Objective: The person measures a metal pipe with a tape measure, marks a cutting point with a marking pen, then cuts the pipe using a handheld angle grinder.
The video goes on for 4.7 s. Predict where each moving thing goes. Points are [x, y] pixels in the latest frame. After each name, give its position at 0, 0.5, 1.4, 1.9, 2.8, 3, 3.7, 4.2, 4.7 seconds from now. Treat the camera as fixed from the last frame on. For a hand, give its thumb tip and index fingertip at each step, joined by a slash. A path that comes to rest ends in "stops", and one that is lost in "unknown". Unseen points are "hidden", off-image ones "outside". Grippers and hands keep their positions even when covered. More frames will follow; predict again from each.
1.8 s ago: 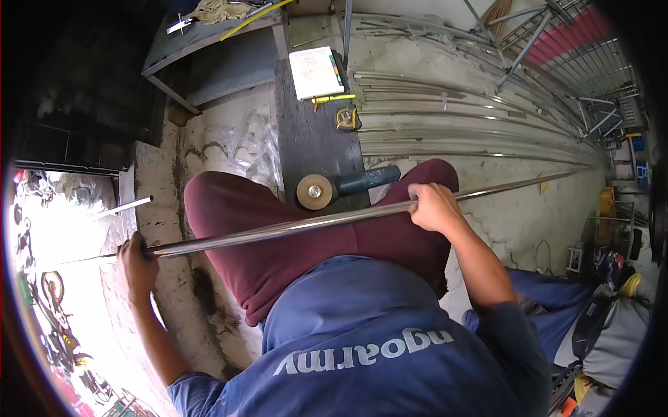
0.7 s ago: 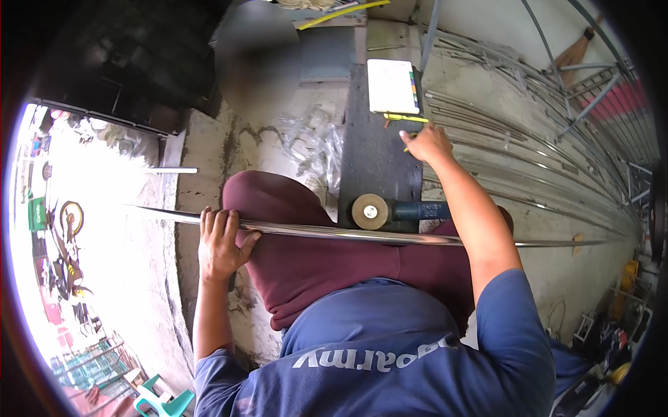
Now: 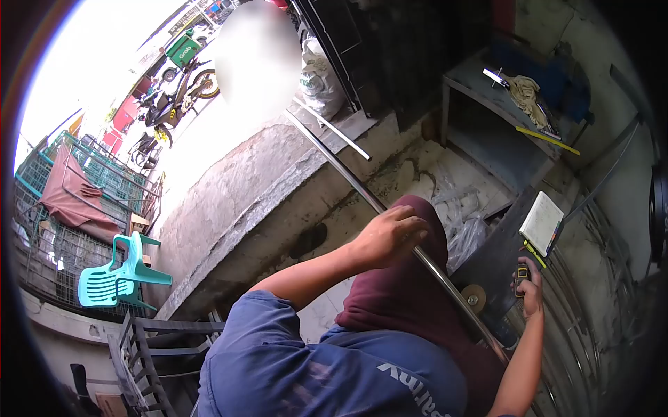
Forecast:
long shiny metal pipe: [430, 266] [395, 228] [395, 228] [382, 212] [444, 280] [444, 280] [444, 290] [455, 294] [448, 283]
yellow and black tape measure: [522, 276] [473, 312] [460, 311] [485, 396] [521, 340] [562, 387] [551, 387] [518, 354] [513, 347]
left hand: [421, 237]/[426, 228] [454, 287]/[454, 274] [429, 272]/[437, 283] [284, 109]/[293, 119] [351, 203]/[351, 201] [327, 175]/[328, 172] [311, 132]/[314, 136] [372, 213]/[384, 215] [318, 156]/[325, 164]
right hand: [519, 281]/[519, 264] [464, 321]/[483, 285] [456, 299]/[461, 299] [497, 379]/[496, 384] [520, 343]/[521, 347] [554, 392]/[558, 396] [540, 397]/[540, 402] [507, 356]/[510, 365] [496, 351]/[500, 353]

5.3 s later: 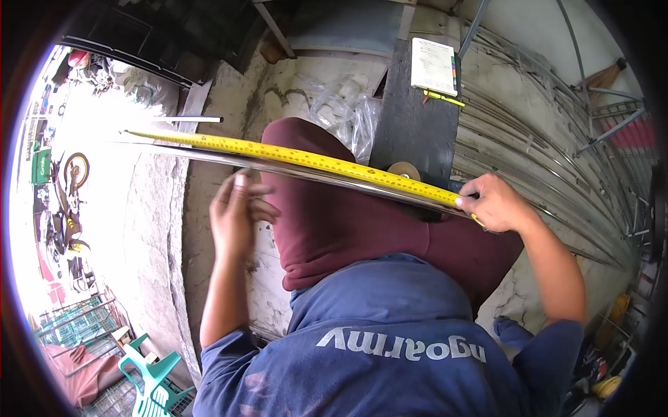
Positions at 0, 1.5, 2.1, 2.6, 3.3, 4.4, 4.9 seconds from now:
long shiny metal pipe: [350, 185] [316, 171] [308, 162] [305, 160] [306, 159] [309, 160] [334, 169]
yellow and black tape measure: [472, 203] [455, 207] [448, 191] [416, 175] [419, 169] [430, 175] [477, 188]
left hand: [239, 176]/[254, 170] [155, 143]/[163, 141] [127, 134]/[134, 131] [117, 134]/[127, 129] [119, 134]/[127, 130] [124, 135]/[130, 134] [202, 125]/[196, 122]
right hand: [460, 201]/[463, 203] [453, 201]/[455, 197] [472, 191]/[476, 187] [457, 183]/[456, 175] [460, 178]/[461, 170] [460, 180]/[460, 174] [477, 193]/[479, 189]

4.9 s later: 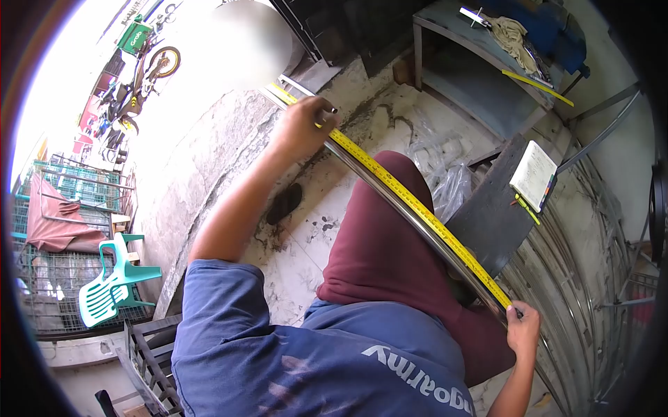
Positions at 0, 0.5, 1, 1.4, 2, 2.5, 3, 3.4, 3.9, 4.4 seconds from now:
long shiny metal pipe: [412, 219] [412, 219] [415, 237] [494, 318] [473, 274] [464, 264] [473, 273] [441, 235] [431, 224] [396, 186]
yellow and black tape measure: [518, 313] [528, 336] [526, 337] [529, 343] [536, 336] [537, 330] [530, 331] [530, 330] [533, 327] [535, 344]
left hand: [335, 119]/[328, 111] [485, 314]/[493, 298] [508, 334]/[517, 319] [501, 322]/[506, 310] [387, 175]/[397, 172] [358, 147]/[370, 143] [460, 260]/[481, 227] [504, 321]/[511, 312] [509, 323]/[517, 315] [447, 253]/[454, 242]
right hand: [510, 309]/[513, 306] [522, 330]/[524, 326] [526, 334]/[527, 331] [528, 338]/[526, 336] [531, 327]/[529, 324] [528, 323]/[527, 319] [529, 327]/[528, 324] [528, 329]/[530, 326] [530, 331]/[533, 325] [531, 339]/[534, 335]

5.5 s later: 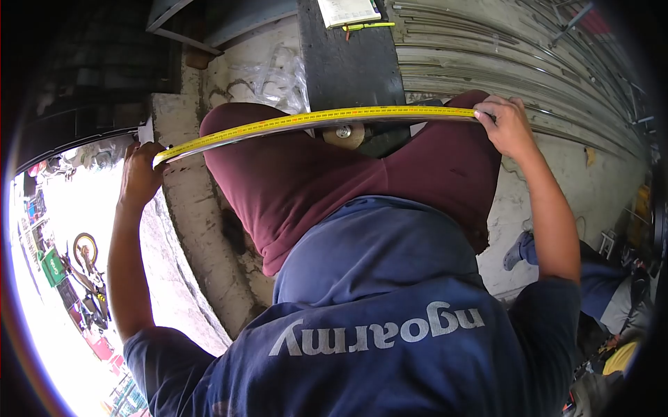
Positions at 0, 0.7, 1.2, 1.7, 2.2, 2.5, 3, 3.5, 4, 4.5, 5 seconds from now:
long shiny metal pipe: [350, 121] [374, 124] [375, 124] [290, 131] [234, 133] [232, 131] [368, 120] [382, 126] [382, 126] [397, 126] [388, 125]
yellow and black tape measure: [488, 115] [492, 124] [495, 127] [488, 123] [468, 113] [459, 110] [471, 119] [473, 129] [474, 129] [475, 127] [481, 128]
left hand: [163, 165]/[163, 151] [169, 172]/[167, 151] [270, 149]/[265, 102] [377, 133]/[375, 117] [276, 135]/[272, 121] [273, 132]/[271, 120] [284, 133]/[277, 115] [288, 140]/[279, 119] [303, 132]/[297, 120] [363, 135]/[358, 121] [292, 130]/[277, 123]
right hand: [480, 113]/[478, 111] [481, 118]/[479, 116] [483, 120]/[481, 117] [485, 120]/[484, 116] [466, 110]/[464, 104] [463, 110]/[462, 103] [462, 116]/[461, 112] [464, 123]/[461, 118] [465, 124]/[464, 118] [468, 126]/[467, 119] [473, 125]/[472, 118]

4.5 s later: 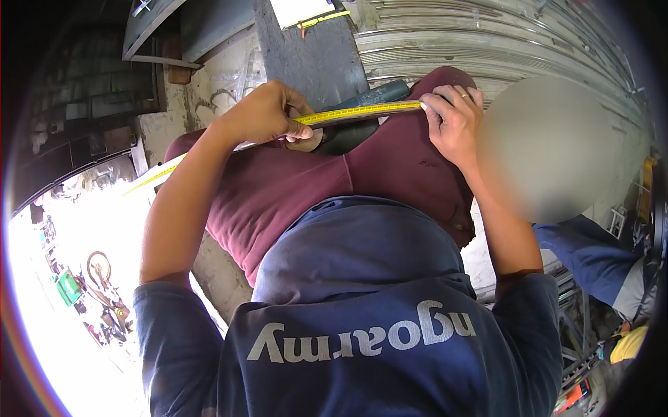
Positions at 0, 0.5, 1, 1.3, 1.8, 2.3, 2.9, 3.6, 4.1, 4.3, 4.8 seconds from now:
long shiny metal pipe: [344, 120] [333, 121] [318, 125] [317, 128] [288, 131] [260, 133] [260, 112] [267, 107] [311, 111] [315, 113] [307, 119]
yellow and black tape measure: [434, 107] [439, 107] [435, 106] [430, 111] [423, 116] [400, 91] [298, 85] [373, 54] [307, 133] [300, 141] [301, 144]
white marker pen: hidden hidden hidden hidden hidden hidden outside outside [203, 294] [288, 403] [383, 284]
left hand: [308, 135]/[305, 122] [242, 141]/[229, 137] [240, 143]/[228, 142] [237, 143]/[227, 139] [237, 143]/[230, 137] [240, 137]/[234, 133] [239, 128]/[234, 124] [241, 131]/[234, 124] [250, 134]/[245, 123] [250, 134]/[242, 128] [257, 138]/[247, 128]
right hand: [429, 108]/[425, 100] [434, 105]/[431, 98] [431, 107]/[429, 99] [416, 124]/[426, 100] [335, 26]/[331, 21] [317, 12]/[314, 11] outside outside [337, 342]/[309, 342] outside [337, 416]/outside

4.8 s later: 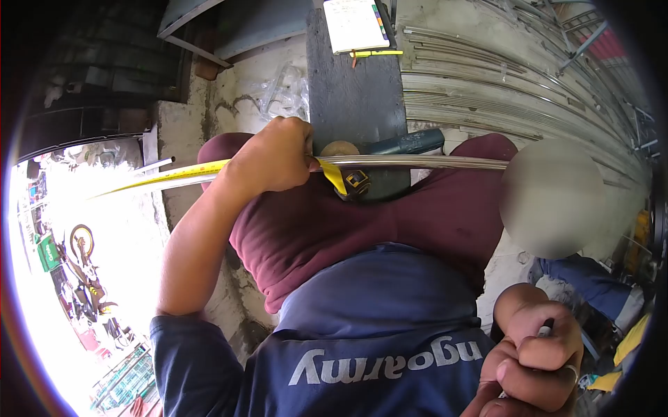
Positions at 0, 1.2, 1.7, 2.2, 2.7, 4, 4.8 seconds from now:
yellow and black tape measure: [355, 183] [363, 192] [440, 208] [513, 215] [514, 216] [506, 177] [504, 177]
white marker pen: [544, 332] [372, 197] [469, 184] hidden hidden [507, 191] [427, 199]
right hand: outside [374, 203]/[358, 174] [449, 218]/[437, 184] [528, 197]/[515, 198] [538, 205]/[545, 205] [510, 180]/[513, 157] [393, 180]/[410, 181]

